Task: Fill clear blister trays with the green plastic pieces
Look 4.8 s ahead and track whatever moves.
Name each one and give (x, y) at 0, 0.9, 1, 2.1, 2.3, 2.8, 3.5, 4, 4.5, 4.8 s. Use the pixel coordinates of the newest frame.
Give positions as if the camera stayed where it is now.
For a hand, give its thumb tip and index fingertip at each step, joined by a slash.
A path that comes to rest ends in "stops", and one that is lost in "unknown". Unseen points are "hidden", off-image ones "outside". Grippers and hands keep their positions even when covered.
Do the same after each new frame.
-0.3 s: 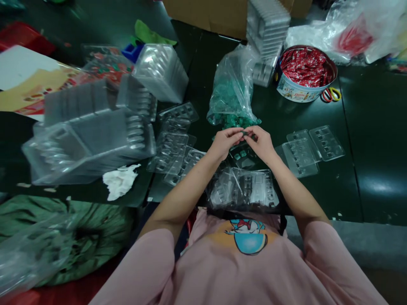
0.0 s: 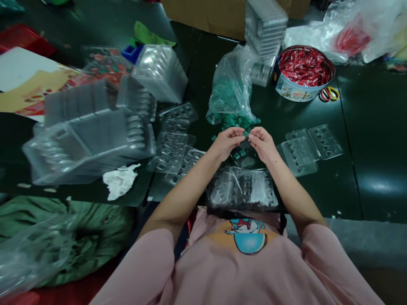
small green plastic piece: (246, 134) (247, 147) (246, 147) hidden hidden hidden hidden hidden hidden hidden
small green plastic piece: hidden hidden hidden (253, 126) (251, 131) (253, 135) (258, 136) (256, 140) hidden hidden
left hand: (246, 138)/(244, 132) (248, 146)/(252, 147) (246, 144)/(251, 145) (247, 132)/(247, 129) (252, 131)/(248, 129) (254, 140)/(253, 130) (255, 135)/(258, 132) (251, 141)/(257, 141) (249, 134)/(253, 132) (243, 132)/(245, 130)
right hand: (248, 135)/(251, 134) (258, 141)/(258, 139) (257, 140)/(257, 139) (253, 128)/(254, 127) (252, 136)/(253, 134) (253, 139)/(253, 137) (260, 138)/(260, 140) (260, 143)/(256, 140) (255, 148)/(252, 145) (255, 133)/(252, 129)

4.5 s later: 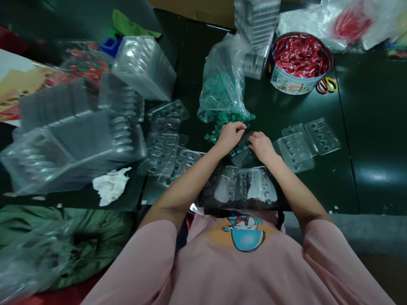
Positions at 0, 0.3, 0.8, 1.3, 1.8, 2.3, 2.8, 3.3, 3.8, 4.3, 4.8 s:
clear blister tray: (244, 151) (243, 151) (243, 151) (243, 151) (243, 151) (250, 152) (268, 132) (350, 123) (354, 127) stops
clear blister tray: (322, 136) (322, 136) (322, 136) (322, 136) (322, 136) (322, 136) (322, 136) (322, 136) (318, 135) (306, 110) (252, 144)
clear blister tray: (298, 147) (298, 147) (298, 147) (298, 147) (298, 147) (298, 147) (298, 147) (298, 147) (298, 147) (298, 147) (281, 141)
small green plastic piece: hidden hidden (246, 125) (250, 129) (253, 137) (256, 138) hidden hidden hidden hidden hidden
left hand: (243, 132)/(247, 130) (237, 130)/(239, 128) (239, 126)/(243, 124) (251, 134)/(253, 125) (252, 139)/(258, 137) (254, 140)/(256, 141) (251, 132)/(256, 122) (243, 135)/(247, 128) (244, 137)/(248, 130) (232, 138)/(235, 132) (239, 149)/(240, 137)
right hand: (250, 146)/(247, 144) (249, 131)/(247, 126) (250, 129)/(247, 128) (251, 127)/(251, 131) (265, 130)/(264, 129) (260, 140)/(257, 136) (288, 125)/(283, 117) (360, 138)/(369, 132) (332, 142)/(332, 138) (324, 120)/(323, 115) (281, 136)/(279, 130)

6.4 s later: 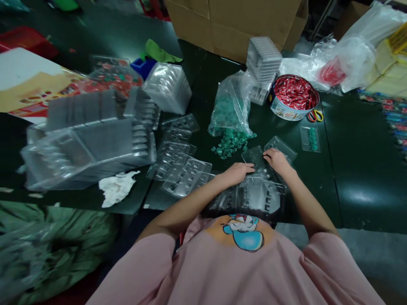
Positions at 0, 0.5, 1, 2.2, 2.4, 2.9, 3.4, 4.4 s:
small green plastic piece: hidden (254, 138) (254, 143) (255, 150) (253, 148) (252, 151) (252, 150) hidden
left hand: (245, 173)/(255, 172) (242, 156)/(247, 154) (255, 147)/(251, 145) (254, 152)/(252, 146) (252, 151)/(252, 144) (251, 151)/(250, 144) (250, 149)/(247, 141) (118, 68)/(89, 53)
right hand: (265, 156)/(261, 155) (253, 140)/(254, 139) (254, 148)/(254, 141) (255, 150)/(261, 146) (254, 151)/(259, 147) (255, 153)/(259, 150) (255, 151)/(261, 150) (263, 141)/(263, 138)

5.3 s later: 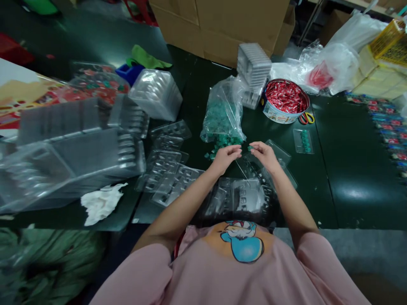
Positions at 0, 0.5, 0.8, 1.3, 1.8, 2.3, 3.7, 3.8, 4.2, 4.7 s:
small green plastic piece: (251, 148) (244, 156) (244, 158) (245, 154) (247, 157) (249, 161) (247, 159) (247, 159) hidden hidden
small green plastic piece: hidden hidden hidden hidden hidden hidden hidden (249, 150) (246, 157) (256, 155)
left hand: (241, 152)/(241, 148) (245, 154)/(244, 153) (245, 157)/(244, 156) (243, 156)/(247, 152) (244, 159)/(250, 159) (247, 164)/(250, 163) (238, 156)/(240, 156) (239, 156)/(241, 156) (245, 160)/(245, 156) (245, 160)/(243, 156)
right hand: (251, 150)/(249, 146) (244, 159)/(244, 155) (246, 160)/(244, 157) (261, 153)/(260, 152) (262, 155)/(260, 154) (259, 162)/(256, 158) (252, 152)/(250, 148) (250, 152)/(247, 149) (248, 159)/(245, 155) (258, 155)/(258, 156)

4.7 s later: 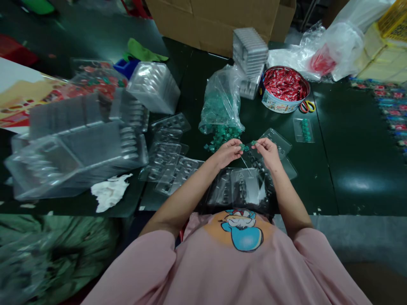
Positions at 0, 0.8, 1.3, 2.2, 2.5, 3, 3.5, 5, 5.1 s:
small green plastic piece: (253, 143) (253, 144) (252, 153) (249, 152) (249, 152) hidden hidden hidden hidden
left hand: (242, 148)/(240, 145) (255, 148)/(256, 143) (250, 155)/(251, 152) (234, 150)/(238, 146) (230, 152)/(233, 153) (246, 151)/(243, 148) (251, 153)/(248, 148) stops
right hand: (255, 143)/(255, 144) (255, 143)/(255, 145) (260, 149)/(259, 147) (260, 145)/(257, 142) (255, 147)/(251, 144) (246, 152)/(246, 147) (250, 152)/(252, 150) (253, 153)/(252, 155) (253, 151)/(254, 155)

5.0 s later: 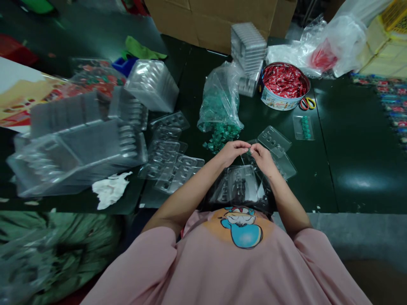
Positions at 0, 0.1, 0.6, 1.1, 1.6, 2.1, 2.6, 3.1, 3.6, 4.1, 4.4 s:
left hand: (249, 151)/(249, 148) (249, 151)/(248, 147) (251, 150)/(249, 144) (252, 151)/(251, 142) (250, 149)/(249, 144) (247, 154)/(252, 153) (246, 154)/(253, 154) (242, 154)/(247, 153) (227, 145)/(232, 144) (227, 147)/(230, 150) (238, 146)/(239, 142)
right hand: (251, 150)/(251, 153) (251, 149)/(252, 153) (251, 146)/(253, 151) (250, 147)/(252, 150) (255, 144)/(255, 145) (255, 152)/(253, 153) (255, 152)/(250, 152) (249, 157)/(247, 155) (246, 149)/(246, 149) (248, 148)/(248, 146) (249, 148)/(246, 144)

